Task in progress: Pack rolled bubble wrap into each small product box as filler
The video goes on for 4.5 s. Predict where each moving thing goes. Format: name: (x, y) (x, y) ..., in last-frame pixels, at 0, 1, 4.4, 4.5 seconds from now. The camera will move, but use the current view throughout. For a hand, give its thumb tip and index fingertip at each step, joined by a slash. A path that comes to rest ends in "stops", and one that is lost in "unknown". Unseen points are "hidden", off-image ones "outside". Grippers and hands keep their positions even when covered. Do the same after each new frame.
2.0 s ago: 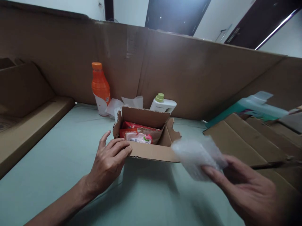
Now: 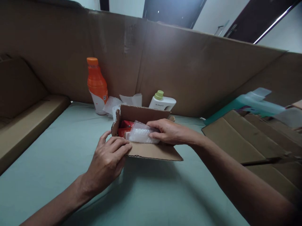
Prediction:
left hand: (124, 150)/(133, 147) (120, 141)/(127, 142) (135, 145)/(135, 143) (130, 144)/(129, 147)
right hand: (151, 134)/(151, 136) (160, 136)/(156, 136) unknown

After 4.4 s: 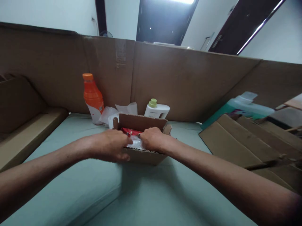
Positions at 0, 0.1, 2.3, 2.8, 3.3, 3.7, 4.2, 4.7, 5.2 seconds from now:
small cardboard box with red packets: (143, 141) (140, 140) (108, 188) (26, 184) outside outside outside outside (9, 107)
bubble wrap piece: hidden (138, 144) (121, 184) (121, 184) hidden hidden hidden hidden hidden
left hand: (128, 155)/(128, 152) (123, 153)/(123, 156) unknown

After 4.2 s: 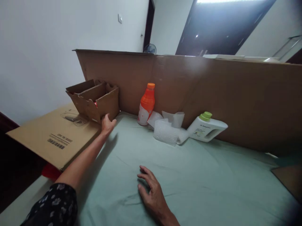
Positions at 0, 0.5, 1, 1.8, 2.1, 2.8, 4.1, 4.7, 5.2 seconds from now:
small cardboard box with red snack bags: hidden hidden hidden hidden hidden outside (171, 190) (188, 175) (187, 176)
bubble wrap sheet: (166, 132) (166, 132) (166, 132) (166, 132) (166, 132) (166, 132) (267, 224) outside outside
left hand: (115, 121)/(111, 114) (101, 120)/(97, 120) (103, 122)/(100, 123) outside/(178, 225) outside/(169, 211) (173, 219)/(165, 202) (144, 202)/(137, 197) (157, 189)/(150, 175) (150, 184)/(146, 184)

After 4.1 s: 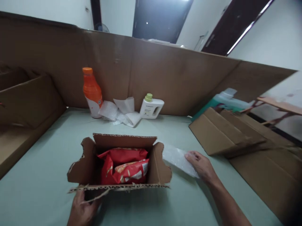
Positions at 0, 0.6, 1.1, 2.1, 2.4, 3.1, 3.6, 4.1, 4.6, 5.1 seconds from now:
small cardboard box with red snack bags: (122, 166) (128, 151) (132, 148) (127, 149) stops
bubble wrap sheet: (179, 159) (185, 168) (185, 168) (182, 167) (172, 208) (129, 219) (131, 218) outside outside (115, 215)
left hand: (98, 189)/(93, 187) (108, 172)/(103, 163) (105, 170)/(103, 172) (109, 216)/(112, 201) outside/(117, 196) (116, 225)/(120, 197) (99, 201)/(95, 184) (105, 193)/(105, 194) outside outside/(104, 207)
right hand: (186, 153)/(187, 153) (143, 168)/(143, 160) (145, 170)/(145, 169) (171, 161)/(165, 159) (179, 206)/(184, 219) (124, 222)/(114, 202) (160, 209)/(161, 195) outside outside outside

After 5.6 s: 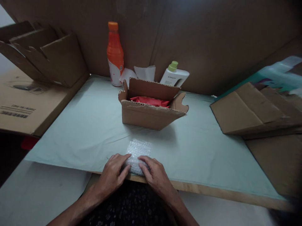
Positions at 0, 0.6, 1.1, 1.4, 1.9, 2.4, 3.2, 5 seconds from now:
small cardboard box with red snack bags: (151, 107) (151, 107) (151, 107) (151, 107) (152, 107) (152, 103) (126, 109) (147, 131)
bubble wrap sheet: (138, 157) (142, 154) (148, 171) (159, 165) (142, 94) (179, 110) stops
left hand: (127, 167)/(132, 158) (129, 157)/(129, 149) (145, 174)/(148, 170) (136, 145)/(137, 129) (125, 114)/(129, 113) (123, 111)/(124, 102) (119, 126)/(118, 127) (132, 153)/(136, 153)
right hand: (141, 165)/(135, 163) (143, 155)/(142, 151) (146, 175)/(144, 156) (163, 161)/(160, 154) (151, 94)/(143, 91) (146, 98)/(134, 93) (152, 127)/(154, 119) (181, 137)/(175, 136)

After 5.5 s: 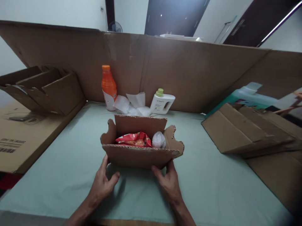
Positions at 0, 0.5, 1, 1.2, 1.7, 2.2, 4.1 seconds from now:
small cardboard box with red snack bags: (141, 144) (148, 146) (140, 151) (129, 142) outside outside hidden
left hand: (118, 169)/(110, 152) (125, 162)/(123, 154) (112, 172)/(110, 162) (103, 166)/(98, 155) outside outside (97, 159)/(93, 144)
right hand: (153, 164)/(159, 153) (159, 165)/(164, 155) (146, 168)/(150, 162) (135, 158)/(141, 154) (40, 130)/(41, 114) (27, 133)/(29, 113) (143, 166)/(139, 160)

